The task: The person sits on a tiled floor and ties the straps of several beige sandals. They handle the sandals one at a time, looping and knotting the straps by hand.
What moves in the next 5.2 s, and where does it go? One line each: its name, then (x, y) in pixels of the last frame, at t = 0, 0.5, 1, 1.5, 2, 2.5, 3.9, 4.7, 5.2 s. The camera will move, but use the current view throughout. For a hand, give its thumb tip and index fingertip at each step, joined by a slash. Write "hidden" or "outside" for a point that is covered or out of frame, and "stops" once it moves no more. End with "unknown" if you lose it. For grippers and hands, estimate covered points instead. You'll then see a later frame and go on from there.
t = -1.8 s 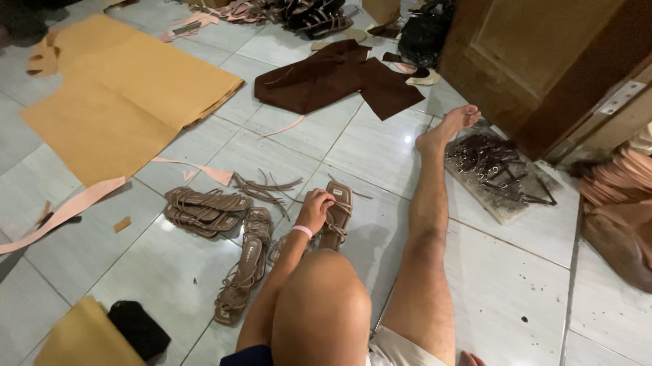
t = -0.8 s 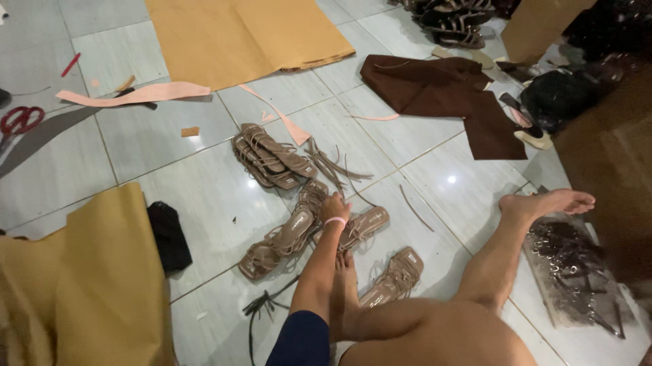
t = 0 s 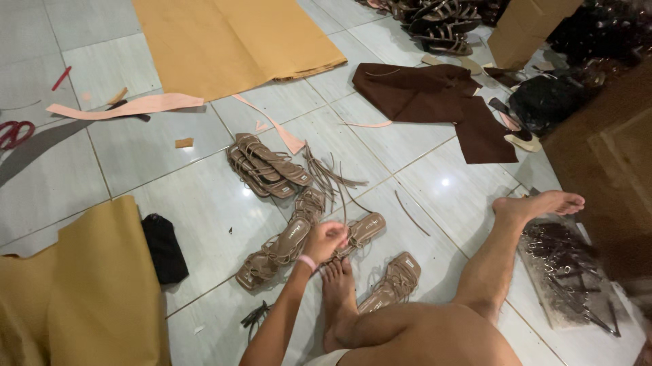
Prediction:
beige strappy sandal: (392, 285) (392, 285) (392, 285) (387, 316) (385, 324) (389, 321) (387, 327) (387, 332) (388, 338)
thin beige strap: (342, 203) (430, 250) (464, 309) (462, 306) (434, 299) (449, 283) (431, 267) (423, 268) (409, 271)
left hand: (346, 235)/(347, 231) (403, 292)/(405, 286) (392, 302)/(392, 293) (387, 321)/(389, 308) (384, 334)/(389, 315) (389, 333)/(399, 309) (393, 298)/(404, 290) (403, 307)/(409, 303) (402, 301)/(404, 294)
right hand: (571, 174)/(578, 207) (521, 231)/(527, 230) (436, 306)/(430, 298) (445, 304)/(435, 303) (437, 298)/(434, 294) (442, 297)/(451, 283) (417, 282)/(419, 278) (415, 284)/(411, 284) (413, 286)/(409, 286)

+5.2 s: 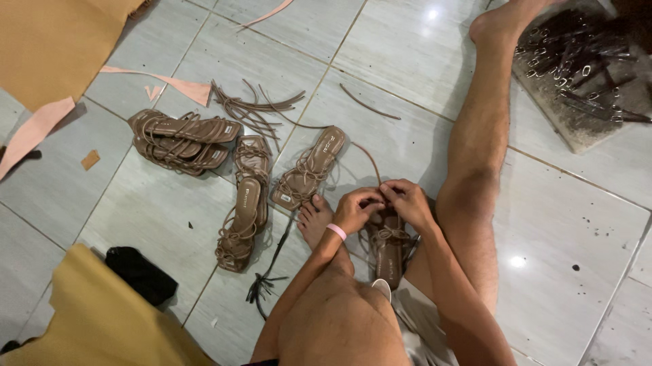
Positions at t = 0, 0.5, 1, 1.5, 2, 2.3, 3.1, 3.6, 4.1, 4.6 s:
thin beige strap: (376, 173) (381, 195) (397, 238) (402, 258) (403, 235) (385, 224) (370, 218) (373, 220) (371, 219) (372, 212)
left hand: (382, 206)/(381, 198) (372, 198)/(369, 197) (377, 209)/(372, 207) (379, 217)/(373, 216) stops
right hand: (385, 187)/(383, 187) (391, 188)/(382, 198) (393, 237)/(388, 220) (408, 274)/(400, 258) (413, 253)/(411, 245) (389, 240)/(388, 233) (368, 233)/(369, 231) (369, 239)/(369, 239) (369, 233)/(369, 233) (382, 229)/(388, 215)

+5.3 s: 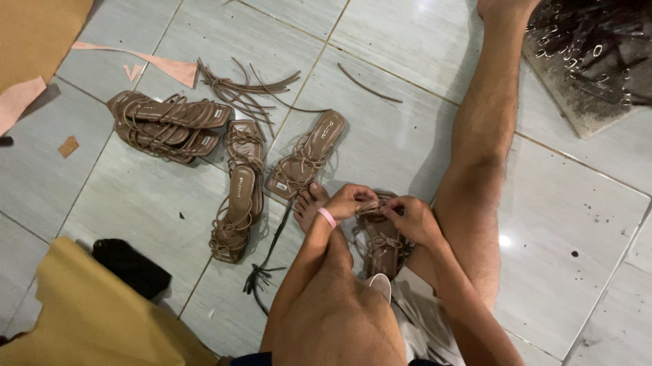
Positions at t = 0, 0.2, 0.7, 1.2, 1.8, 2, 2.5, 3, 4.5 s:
beige strappy sandal: (384, 237) (385, 235) (387, 235) (385, 235) (384, 236) (384, 235) (382, 235) (374, 225) (374, 234)
thin beige strap: (374, 206) (389, 209) (413, 217) (405, 209) (397, 221) (398, 221) (393, 210) (389, 202) (369, 196)
left hand: (376, 204)/(377, 201) (374, 203)/(375, 198) (373, 203)/(375, 199) (370, 204)/(375, 200) (372, 202)/(374, 200) (372, 201)/(374, 199) (376, 217)/(374, 201) (369, 199)/(368, 184) (363, 195)/(363, 179)
right hand: (388, 210)/(390, 206) (409, 209)/(411, 204) (458, 227)/(457, 224) (399, 213)/(397, 210) (402, 217)/(394, 229) (404, 218)/(395, 226) (405, 203)/(404, 208) (404, 191)/(407, 179) (369, 203)/(372, 186)

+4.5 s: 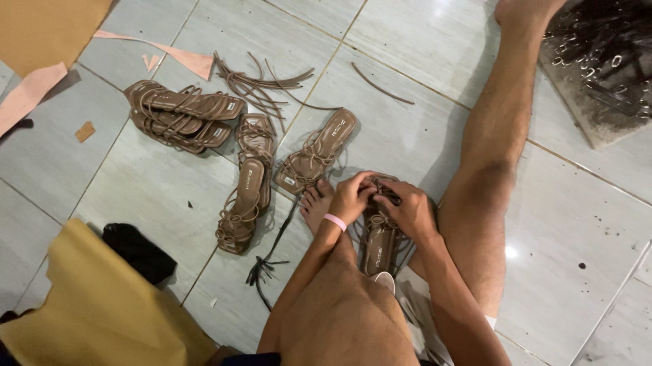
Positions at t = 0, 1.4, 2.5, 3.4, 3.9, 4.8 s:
left hand: (373, 189)/(374, 173) (350, 210)/(355, 211) (367, 196)/(372, 187) (373, 194)/(376, 188) stops
right hand: (379, 196)/(383, 179) (387, 195)/(390, 181) (393, 189)/(398, 185) (390, 188)/(394, 184) (386, 198)/(386, 181) (389, 197)/(386, 182)

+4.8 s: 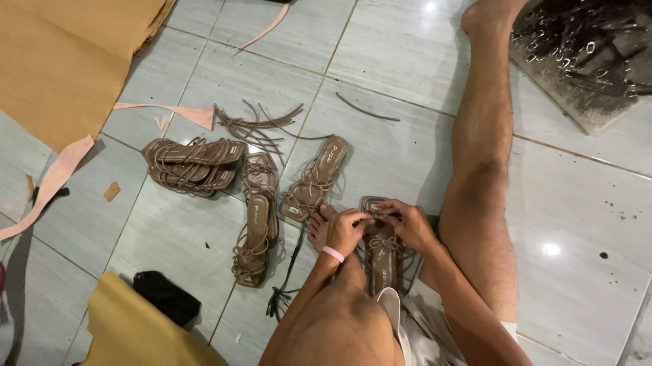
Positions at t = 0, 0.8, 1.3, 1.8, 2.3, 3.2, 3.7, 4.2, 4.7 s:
beige strappy sandal: (381, 246) (377, 244) (378, 244) (376, 246) (376, 250) (368, 221) (365, 229) (363, 236) (361, 244)
left hand: (369, 219)/(368, 214) (368, 216)/(363, 203) (373, 216)/(365, 199) (375, 217)/(370, 206) (368, 215)/(367, 210) (358, 201)/(355, 199) (348, 202)/(347, 199) (345, 215)/(344, 210) (351, 226)/(350, 220)
right hand: (386, 217)/(381, 203) (381, 216)/(380, 208) (384, 212)/(383, 204) (388, 210)/(385, 204) (384, 209)/(383, 201) (375, 228)/(377, 209) (389, 247)/(392, 231) (404, 277)/(403, 267) (379, 309)/(378, 296)

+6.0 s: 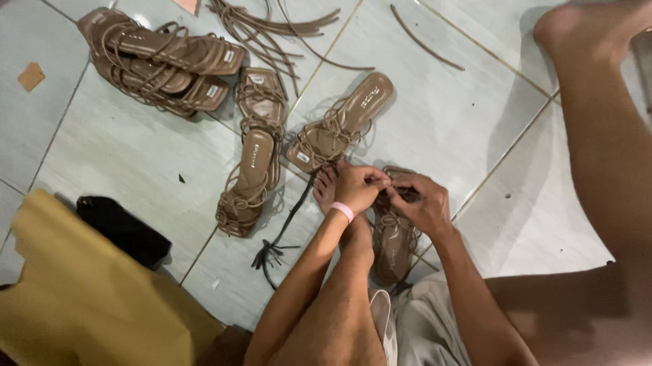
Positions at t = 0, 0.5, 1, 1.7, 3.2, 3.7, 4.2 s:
left hand: (388, 183)/(386, 180) (390, 190)/(386, 181) (390, 181)/(383, 180) (386, 202)/(390, 179) (394, 181)/(385, 184) (389, 182)/(378, 183) (391, 199)/(393, 180)
right hand: (391, 192)/(397, 181) (391, 197)/(396, 179) (389, 191)/(393, 178) (399, 203)/(398, 190) (386, 193)/(391, 183) (394, 202)/(399, 184) (402, 198)/(399, 192)

